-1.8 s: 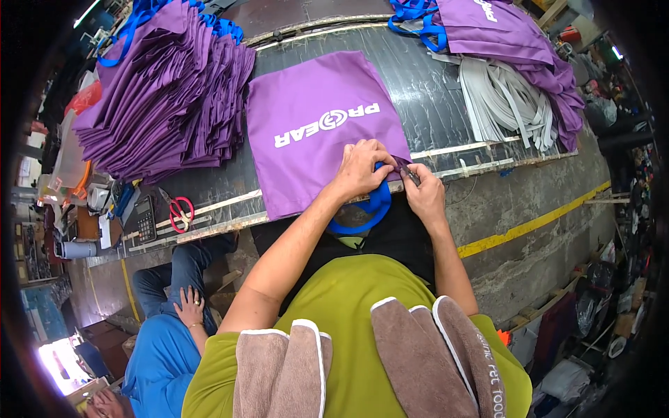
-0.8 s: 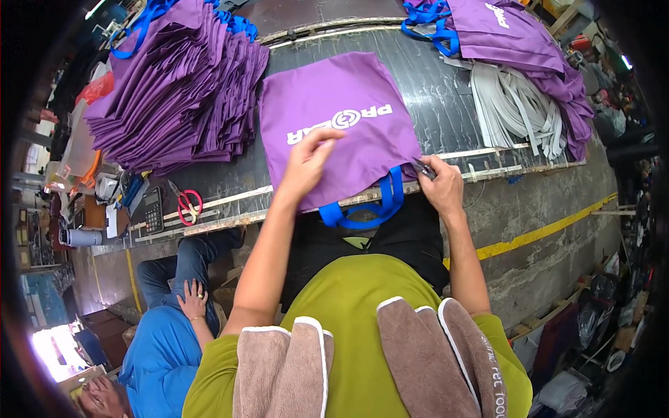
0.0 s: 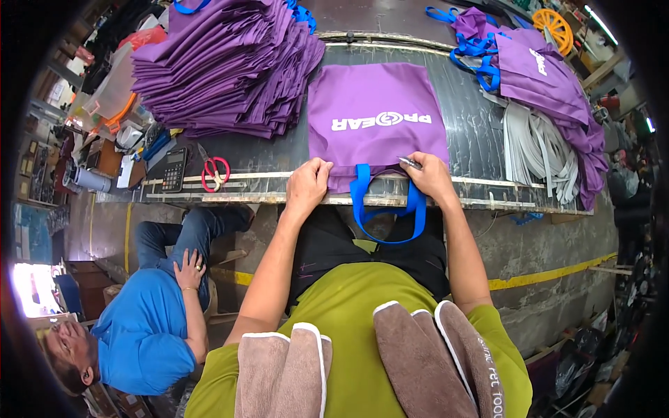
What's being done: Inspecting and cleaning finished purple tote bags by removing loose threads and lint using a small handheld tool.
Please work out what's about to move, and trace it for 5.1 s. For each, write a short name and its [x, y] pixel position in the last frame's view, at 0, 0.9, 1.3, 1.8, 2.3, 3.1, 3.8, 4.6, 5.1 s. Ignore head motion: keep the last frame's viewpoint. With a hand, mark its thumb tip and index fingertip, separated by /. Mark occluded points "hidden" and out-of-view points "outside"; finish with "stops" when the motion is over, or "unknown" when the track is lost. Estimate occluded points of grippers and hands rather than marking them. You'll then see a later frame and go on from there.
small black thread snips: [410, 163] [400, 183] [426, 167] [409, 175] [391, 155] [390, 151] [382, 164] [381, 163] [413, 152]
left hand: [328, 163]/[321, 168] [370, 147]/[366, 150] [366, 154]/[366, 156] [363, 158]/[367, 154] [359, 159]/[364, 152] [358, 154]/[355, 157] [358, 151]/[354, 156] [357, 152]/[354, 157] [294, 141]/[305, 151]
right hand: [402, 161]/[406, 160] [396, 185]/[399, 180] [412, 168]/[417, 153] [408, 183]/[407, 172] [382, 163]/[388, 157] [379, 154]/[386, 153] [371, 165]/[380, 164] [370, 166]/[378, 163] [405, 155]/[410, 146]

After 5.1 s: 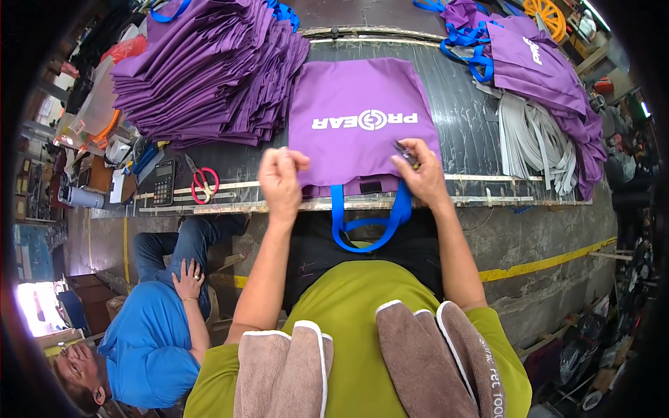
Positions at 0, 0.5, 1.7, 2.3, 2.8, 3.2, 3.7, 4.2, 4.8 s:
small black thread snips: [406, 155] [461, 156] stops
left hand: [280, 149]/[292, 157] [354, 177]/[359, 153] [348, 187]/[362, 173] [288, 193]/[306, 168] [289, 177]/[288, 175] [298, 190]/[300, 187] [310, 197]/[309, 187] [307, 187]/[305, 186] [306, 173]/[306, 180]
right hand: [397, 155]/[403, 144] [413, 168]/[416, 145] [393, 182]/[383, 182] [431, 196]/[421, 161] [462, 162]/[457, 145] [364, 199]/[363, 176] [324, 182]/[325, 176] [332, 182]/[330, 173] [338, 147]/[337, 152]

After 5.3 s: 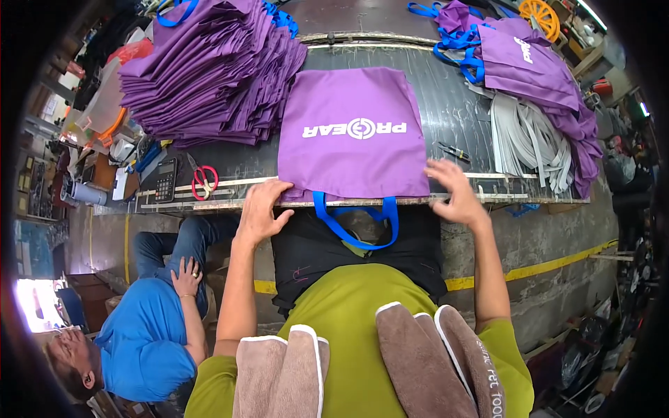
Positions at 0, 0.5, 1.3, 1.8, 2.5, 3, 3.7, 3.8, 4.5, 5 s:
purple tote bag with blue handles: [353, 132] [351, 135] [363, 138] [367, 132] [361, 133] [362, 142] [370, 157] [370, 158] [374, 159] [348, 109]
left hand: [287, 204]/[291, 182] [258, 165]/[260, 158] [244, 109]/[246, 95] [299, 172]/[295, 161] [285, 156]/[277, 143] [298, 159]/[288, 145] [315, 143]/[307, 130] [305, 126]/[297, 114] [259, 194]/[259, 206] [322, 200]/[334, 194]
right hand: [435, 198]/[428, 168] [448, 160]/[444, 151] [457, 128]/[457, 116] [460, 158]/[461, 153] [436, 163]/[444, 145] [426, 150]/[434, 146] [408, 181]/[420, 154] [418, 175]/[429, 149] [404, 183]/[415, 152] [363, 95]/[362, 91]

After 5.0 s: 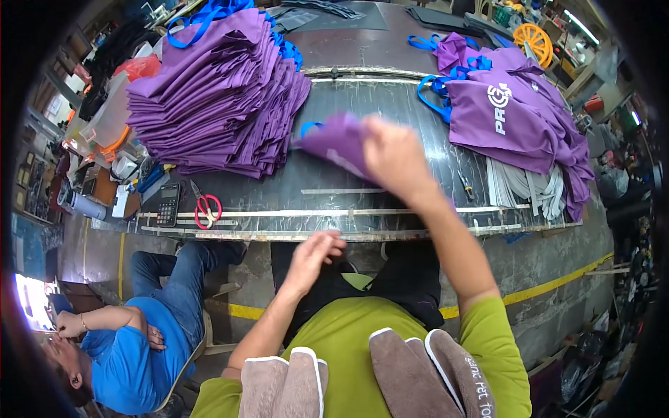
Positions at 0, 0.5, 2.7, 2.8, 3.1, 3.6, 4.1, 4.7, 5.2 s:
purple tote bag with blue handles: [350, 146] [398, 118] hidden hidden [202, 51] [215, 36] [201, 42] stops
purple tote bag with blue handles: [503, 119] [503, 119] [503, 119] [503, 119] [503, 119] [503, 119] [506, 119] [373, 139] [378, 149]
left hand: [325, 236]/[336, 230] [340, 188]/[345, 171] unknown
right hand: [368, 137]/[366, 133] [506, 130]/[506, 123] unknown

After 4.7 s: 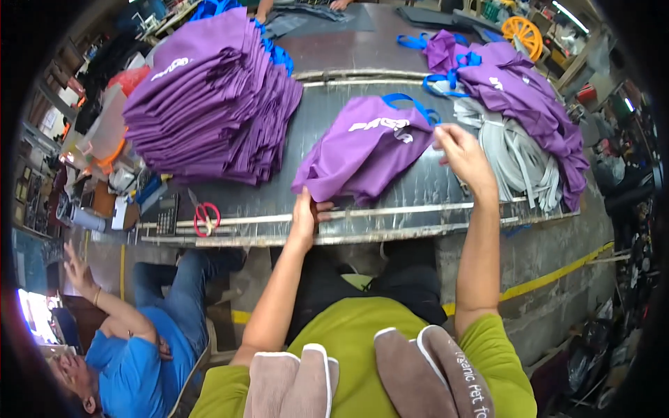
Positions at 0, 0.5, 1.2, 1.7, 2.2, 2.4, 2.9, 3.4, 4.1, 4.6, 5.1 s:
small black thread snips: [464, 188] [464, 188] [464, 188] [464, 188] [464, 188] [464, 188] [464, 188] [464, 188] [464, 188] [457, 181] [423, 225]
purple tote bag with blue handles: [366, 146] [371, 153] [365, 179] [358, 174] [365, 177] [365, 164] [395, 202] [353, 164] [353, 164] [348, 160] [349, 161]
left hand: [303, 187]/[317, 186] [305, 180]/[303, 180] [270, 190]/[277, 202] [279, 174]/[279, 181] [288, 217]/[286, 220] [269, 175]/[269, 179] [220, 97]/[217, 69] [285, 160]/[270, 157] [317, 188]/[316, 175] [406, 224]/[404, 215] [402, 219]/[401, 216]
right hand: [433, 133]/[431, 136] [368, 195]/[376, 195] [455, 192]/[445, 197] [432, 170]/[434, 172] [434, 213]/[439, 212] [461, 180]/[461, 181] [555, 97]/[549, 83] [445, 152]/[444, 161] [421, 195]/[415, 201] [457, 185]/[460, 182] [424, 225]/[431, 218]

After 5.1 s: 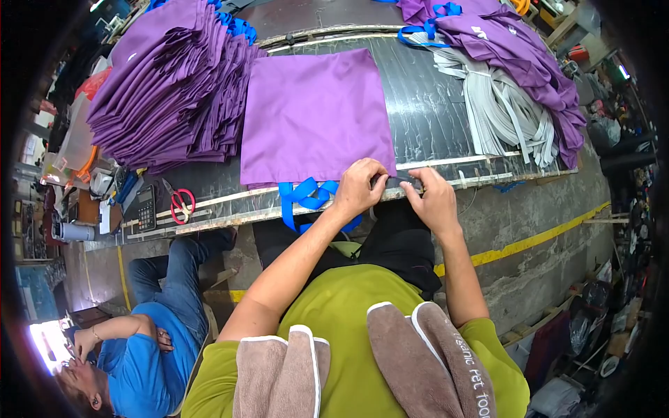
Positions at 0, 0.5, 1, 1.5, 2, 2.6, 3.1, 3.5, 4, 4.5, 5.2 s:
small black thread snips: [406, 181] [396, 179] [411, 174] [408, 182] [411, 177] [377, 159] [374, 159] [379, 158] [402, 169] [388, 161] [353, 151]
left hand: [383, 175]/[382, 173] [384, 176]/[380, 173] [353, 163]/[357, 158] [373, 175]/[372, 168] [379, 167]/[380, 150] [362, 157]/[355, 137] [354, 160]/[335, 135] [362, 164]/[357, 164] [375, 164]/[383, 150] [348, 154]/[349, 152] [332, 145]/[334, 145]
right hand: [407, 180]/[415, 172] [397, 182]/[402, 176] [402, 175]/[412, 167] [402, 181]/[411, 172] [400, 175]/[409, 165] [373, 161]/[379, 152] [368, 162]/[373, 151] [373, 160]/[377, 149] [395, 173]/[398, 160] [379, 164]/[384, 153] [349, 151]/[354, 143]

